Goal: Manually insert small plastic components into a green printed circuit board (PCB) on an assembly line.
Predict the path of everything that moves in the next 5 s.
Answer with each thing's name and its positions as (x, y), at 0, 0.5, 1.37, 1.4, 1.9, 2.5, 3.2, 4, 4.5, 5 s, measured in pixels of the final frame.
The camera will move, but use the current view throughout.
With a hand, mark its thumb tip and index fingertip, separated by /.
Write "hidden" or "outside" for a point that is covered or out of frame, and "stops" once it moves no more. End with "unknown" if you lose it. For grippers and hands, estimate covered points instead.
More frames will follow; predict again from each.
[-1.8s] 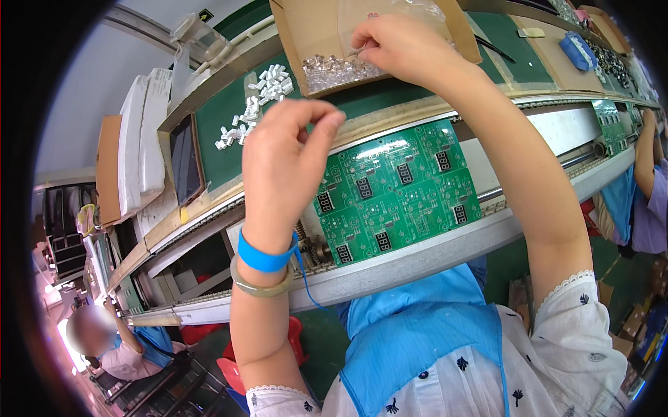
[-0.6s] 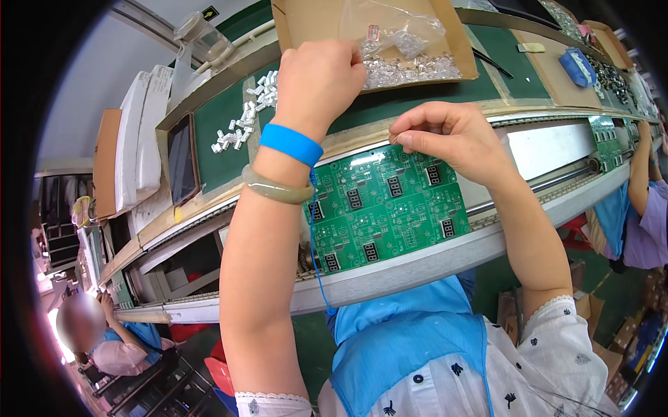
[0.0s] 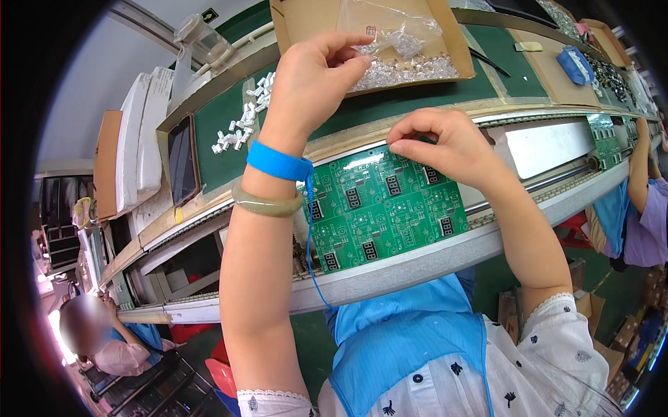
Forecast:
small clear plastic component: (388, 147) (389, 161) (384, 167) (383, 167) hidden hidden hidden hidden hidden hidden
small clear plastic component: (374, 50) (366, 87) (367, 129) (368, 129) (376, 154) (380, 163) stops
left hand: (367, 61)/(366, 54) (358, 89)/(361, 82) (358, 131)/(359, 123) (359, 132)/(359, 124) (370, 156)/(370, 147) (371, 163)/(372, 155) (374, 164)/(371, 158) (377, 164)/(373, 160) (380, 166)/(378, 159) (377, 166)/(378, 159)
right hand: (398, 148)/(394, 143) (399, 160)/(400, 154) (394, 163)/(402, 156) (394, 164)/(402, 157) (402, 137)/(407, 131) (408, 129)/(412, 125) stops

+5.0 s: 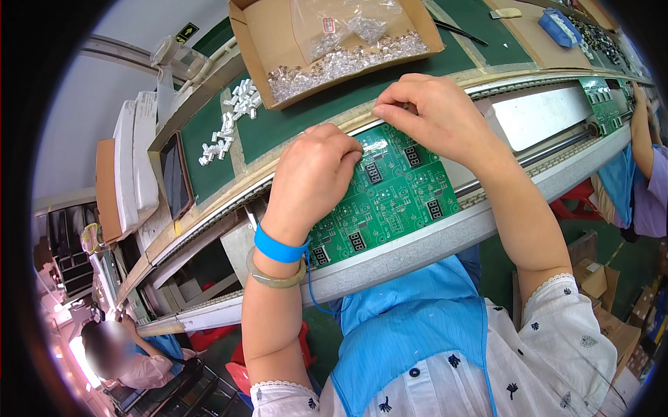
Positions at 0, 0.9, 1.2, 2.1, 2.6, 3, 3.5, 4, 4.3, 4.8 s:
small clear plastic component: hidden hidden hidden (358, 41) (389, 66) (410, 112) (406, 121) (407, 127) (404, 131) (404, 132)
small clear plastic component: hidden hidden hidden (334, 59) (351, 63) (382, 108) (381, 117) (382, 122) stops
left hand: (354, 156)/(355, 150) (355, 156)/(352, 149) (315, 73)/(312, 67) (331, 62)/(318, 59) (344, 69)/(340, 63) (378, 112)/(378, 101) (376, 119)/(376, 109) (376, 126)/(375, 115) (378, 126)/(377, 117) (382, 128)/(379, 119)

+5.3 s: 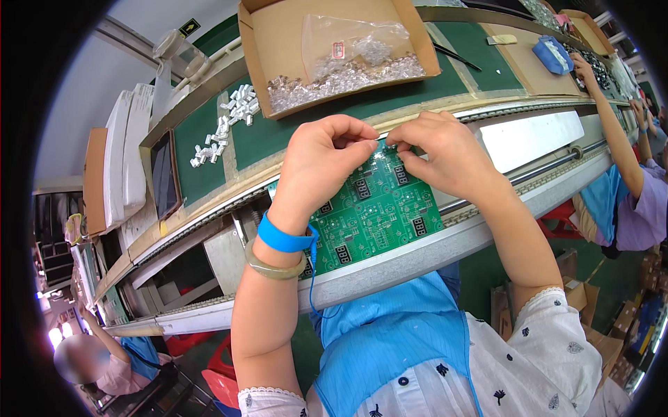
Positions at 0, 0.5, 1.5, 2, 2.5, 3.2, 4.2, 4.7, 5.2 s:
small clear plastic component: (378, 141) (383, 147) (390, 155) (390, 154) (389, 156) (388, 156) hidden hidden hidden
small clear plastic component: hidden hidden hidden hidden hidden hidden (351, 60) (425, 183) (428, 195)
left hand: (375, 145)/(372, 136) (378, 150)/(378, 143) (381, 156)/(383, 150) (382, 155)/(381, 147) (383, 157)/(380, 149) (380, 157)/(379, 148) (309, 82)/(301, 78) (315, 83)/(307, 81) (314, 74)/(306, 73)
right hand: (408, 153)/(397, 140) (405, 154)/(392, 135) (411, 140)/(401, 116) (407, 107)/(401, 91) (360, 67)/(356, 63) (356, 70)/(351, 68) (365, 65)/(360, 58) (431, 183)/(424, 177) (431, 194)/(427, 189)

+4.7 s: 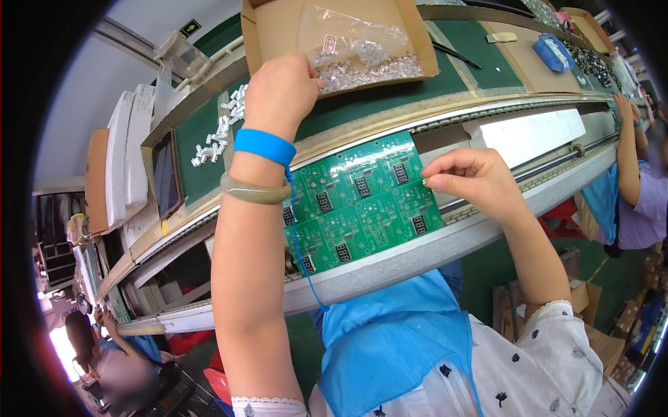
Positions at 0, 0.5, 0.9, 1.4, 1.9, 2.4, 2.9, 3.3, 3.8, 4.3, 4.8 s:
small clear plastic component: (425, 181) (428, 193) (419, 204) (412, 206) hidden hidden hidden hidden hidden hidden hidden
small clear plastic component: hidden hidden (327, 55) (378, 137) (391, 181) (399, 196) (406, 207) (407, 204) stops
left hand: (315, 82)/(306, 80) (314, 72)/(306, 72) (320, 57)/(309, 68) (371, 137)/(375, 128) (383, 182)/(387, 174) (391, 198)/(393, 192) (397, 209)/(402, 198) (396, 208)/(403, 195) (400, 206)/(409, 194) (403, 209)/(416, 200) (400, 209)/(411, 201)
right hand: (431, 181)/(424, 175) (431, 192)/(427, 187) (426, 202)/(429, 197) (420, 207)/(429, 202) (397, 71)/(398, 65) (369, 65)/(372, 62) (369, 65)/(370, 65) (369, 64)/(369, 65) (349, 75)/(349, 68) (337, 80)/(338, 71) (343, 74)/(338, 70)

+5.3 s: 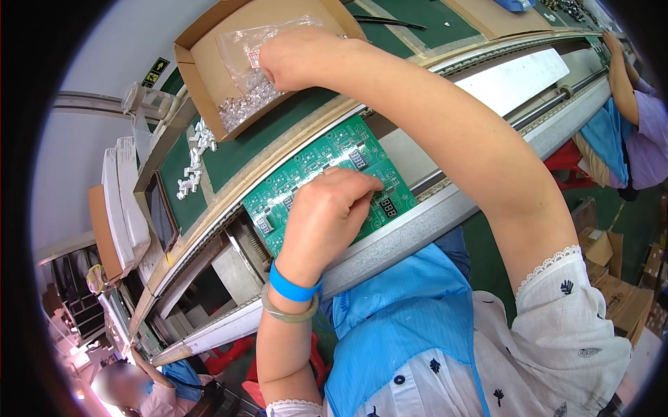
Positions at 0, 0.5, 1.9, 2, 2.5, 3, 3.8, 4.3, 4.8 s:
small clear plastic component: hidden hidden (293, 95) (299, 113) (325, 188) (342, 195) (318, 220) (317, 227) (315, 227)
small clear plastic component: hidden hidden hidden hidden (250, 65) (292, 171) (285, 210) (285, 219) (285, 221)
left hand: (364, 198)/(375, 188) (366, 197)/(378, 187) (254, 89)/(251, 92) (258, 87)/(254, 91) (246, 75)/(251, 66) (280, 172)/(294, 156) (276, 215)/(282, 201) (278, 226)/(279, 214) (280, 228)/(279, 218)
right hand: (284, 78)/(280, 78) (283, 79)/(278, 77) (301, 88)/(296, 85) (310, 107)/(302, 104) (334, 188)/(327, 181) (346, 195)/(340, 186) (330, 218)/(322, 213) (330, 225)/(323, 222) (327, 226)/(323, 222)

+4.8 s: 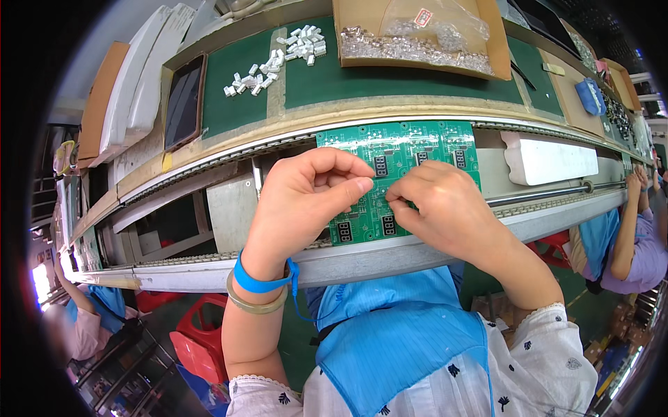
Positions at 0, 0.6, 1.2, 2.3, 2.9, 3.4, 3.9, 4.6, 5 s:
small clear plastic component: (374, 179) (374, 196) (375, 197) (384, 203) hidden hidden hidden hidden hidden
small clear plastic component: hidden hidden hidden hidden (382, 33) (413, 33) (426, 56) (384, 158) (370, 177)
small clear plastic component: hidden hidden hidden hidden hidden hidden hidden (358, 124) (331, 155)
left hand: (366, 184)/(367, 172) (364, 200)/(366, 191) (364, 200)/(368, 194) (369, 210)/(379, 201) (376, 36)/(375, 32) (377, 40)/(373, 38) (404, 26)/(391, 26) (344, 126)/(358, 117) (318, 159)/(328, 147)
right hand: (402, 204)/(399, 199) (401, 201)/(399, 190) (420, 163)/(422, 153) (407, 33)/(399, 32) (395, 32)/(396, 36) (421, 35)/(416, 37) (436, 58)/(421, 56) (394, 164)/(377, 147) (378, 179)/(367, 166)

